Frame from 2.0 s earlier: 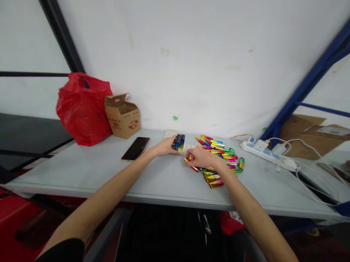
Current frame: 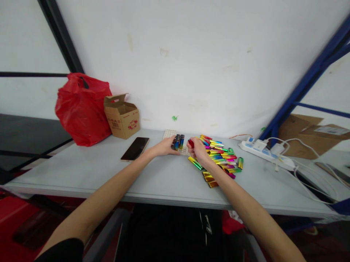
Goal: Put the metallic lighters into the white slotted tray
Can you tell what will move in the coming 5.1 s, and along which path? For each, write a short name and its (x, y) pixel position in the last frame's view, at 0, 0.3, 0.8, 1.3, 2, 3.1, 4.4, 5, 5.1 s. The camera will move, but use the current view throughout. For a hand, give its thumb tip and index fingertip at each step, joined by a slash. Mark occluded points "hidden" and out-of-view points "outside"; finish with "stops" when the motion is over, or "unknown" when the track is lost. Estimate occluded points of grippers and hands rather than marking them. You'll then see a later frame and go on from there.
red and gold metallic lighter: (191, 144) (190, 143) (186, 144) (185, 146) (185, 146) (182, 147) stops
green and gold metallic lighter: (195, 163) (195, 163) (195, 163) (195, 163) (195, 163) (195, 163) (189, 154) (186, 134) (187, 135)
right hand: (189, 137)/(191, 147) (191, 133)/(186, 141) (184, 141)/(186, 140) (181, 145)/(182, 144) (181, 146)/(181, 144) (183, 145)/(181, 141) (186, 158)/(184, 156) (190, 135)/(195, 137) (189, 136)/(193, 136)

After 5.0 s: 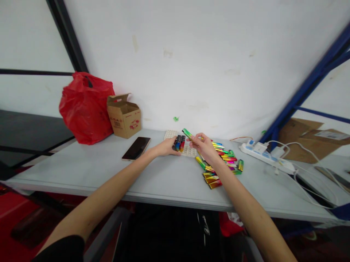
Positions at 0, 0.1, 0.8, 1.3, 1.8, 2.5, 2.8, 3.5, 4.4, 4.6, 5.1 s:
green and gold metallic lighter: (188, 135) (189, 136) (193, 141) (194, 144) (187, 150) (183, 148) stops
blue and gold metallic lighter: hidden hidden hidden hidden hidden hidden hidden hidden hidden (209, 138) (200, 139)
right hand: (192, 136)/(196, 138) (191, 137)/(194, 137) (188, 137)/(191, 147) (187, 140)/(192, 149) (182, 144)/(184, 147) (180, 147)/(184, 146) (183, 145)/(188, 149) (208, 144)/(212, 142) (205, 142)/(206, 142) (205, 137)/(204, 138) (195, 139)/(198, 146)

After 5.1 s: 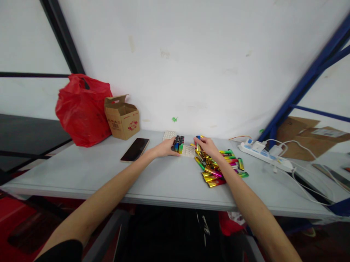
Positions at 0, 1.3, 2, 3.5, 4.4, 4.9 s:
blue and gold metallic lighter: (199, 139) (192, 144) (187, 145) stops
red and gold metallic lighter: hidden hidden hidden (208, 142) (204, 137) (196, 140)
right hand: (194, 139)/(197, 146) (188, 142)/(192, 148) (188, 145)/(190, 147) (206, 143)/(208, 142) (205, 132)/(205, 135) (193, 135)/(194, 141)

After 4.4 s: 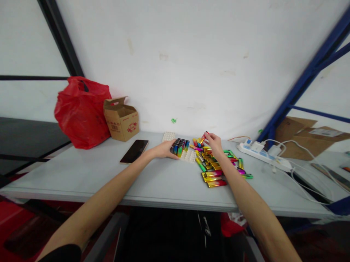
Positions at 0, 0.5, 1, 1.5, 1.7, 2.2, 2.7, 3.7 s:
red and gold metallic lighter: (203, 138) (195, 141) (196, 143) (195, 140) (192, 144) (187, 147) (186, 148) hidden
right hand: (204, 133)/(204, 136) (193, 136)/(193, 142) (192, 141)/(195, 148) (191, 138)/(189, 139) (188, 142)/(187, 141) (186, 146)/(184, 144) (185, 146)/(188, 147) (195, 162)/(194, 157)

